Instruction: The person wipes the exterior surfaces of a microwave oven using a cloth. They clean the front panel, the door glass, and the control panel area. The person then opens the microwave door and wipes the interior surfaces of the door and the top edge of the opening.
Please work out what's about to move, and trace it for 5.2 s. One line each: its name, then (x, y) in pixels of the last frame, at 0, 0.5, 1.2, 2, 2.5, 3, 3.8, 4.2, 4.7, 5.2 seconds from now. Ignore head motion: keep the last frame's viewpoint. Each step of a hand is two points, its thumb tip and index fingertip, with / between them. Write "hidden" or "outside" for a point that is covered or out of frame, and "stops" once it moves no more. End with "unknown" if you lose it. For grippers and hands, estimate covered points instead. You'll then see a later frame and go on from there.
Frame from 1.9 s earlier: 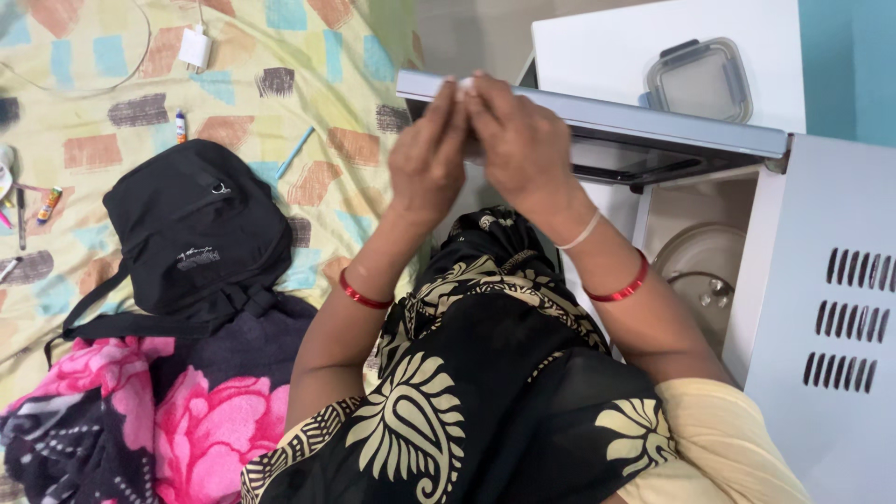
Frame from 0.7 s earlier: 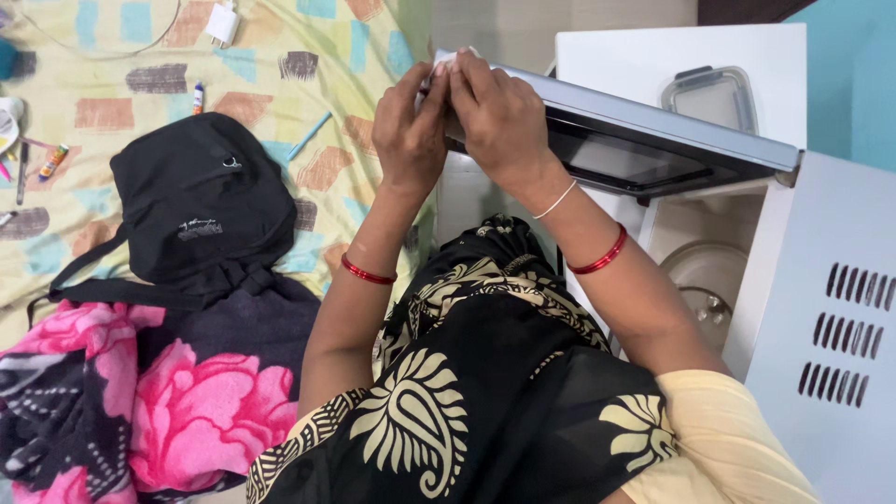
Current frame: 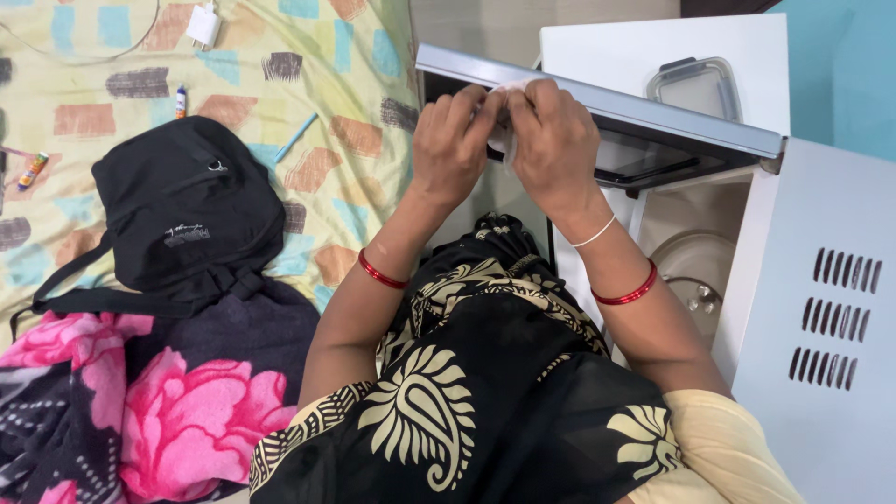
white cleaning cloth: (505, 115) (432, 91) (538, 116) (699, 128) (765, 155) (696, 155) (637, 141) (543, 119) (562, 127) (459, 95)
left hand: (482, 119)/(497, 88) (426, 93)/(426, 65) (519, 125)/(536, 94) (658, 159)/(677, 136) (713, 181)/(737, 154) (636, 181)/(681, 150) (587, 166)/(622, 133) (505, 145)/(531, 112) (516, 155)/(541, 116) (430, 126)/(429, 85)
right hand: (513, 109)/(513, 96) (436, 91)/(443, 82) (544, 109)/(547, 103) (693, 138)/(700, 132) (725, 169)/(762, 154) (668, 174)/(699, 152) (598, 167)/(623, 142) (543, 154)/(538, 125) (553, 161)/(551, 128) (474, 140)/(446, 100)

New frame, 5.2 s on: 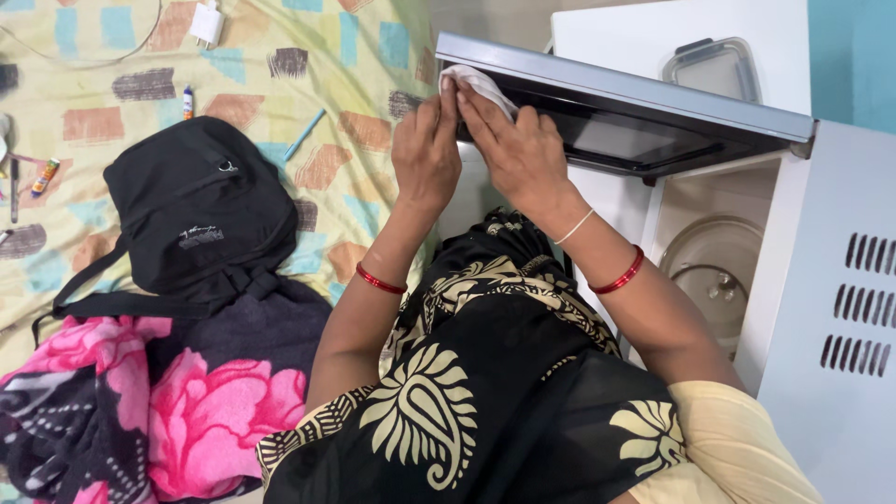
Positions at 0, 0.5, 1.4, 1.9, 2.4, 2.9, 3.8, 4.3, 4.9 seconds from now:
white cleaning cloth: (476, 87) (463, 98) (552, 124) (504, 112) (510, 115) (572, 119) (699, 143) (670, 151) (704, 142)
left hand: (446, 120)/(445, 77) (449, 126)/(435, 84) (521, 162)/(533, 114) (483, 156)/(479, 106) (491, 157)/(489, 110) (549, 154)/(567, 112) (661, 177)/(708, 142) (640, 187)/(670, 158) (665, 182)/(702, 151)
right hand: (490, 133)/(463, 93) (485, 137)/(448, 99) (553, 160)/(549, 127) (508, 158)/(490, 116) (527, 157)/(507, 121) (567, 157)/(572, 121) (640, 167)/(699, 142) (621, 190)/(675, 155) (659, 162)/(707, 146)

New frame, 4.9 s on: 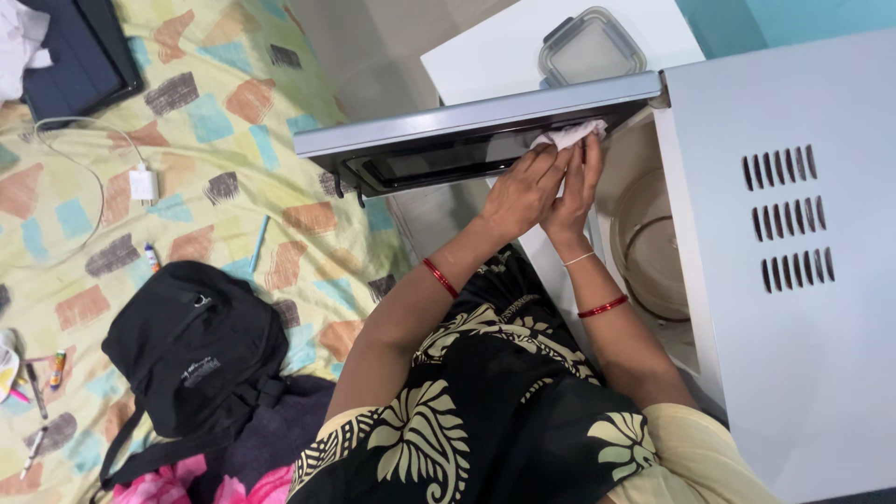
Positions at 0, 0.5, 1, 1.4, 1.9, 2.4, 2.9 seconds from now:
white cleaning cloth: (570, 136) (558, 143) (492, 155) (406, 166) (392, 166) (388, 165) (381, 165)
left hand: (553, 182)/(568, 146) (547, 185)/(557, 151) (484, 195)/(478, 165) (418, 205)/(394, 179) (383, 206)/(368, 181) (381, 208)/(379, 192) (377, 203)/(370, 188)
right hand: (542, 166)/(575, 137) (551, 158)/(562, 146) (488, 171)/(488, 154) (417, 189)/(405, 172) (412, 196)/(387, 192) (391, 190)/(382, 181) (379, 186)/(372, 179)

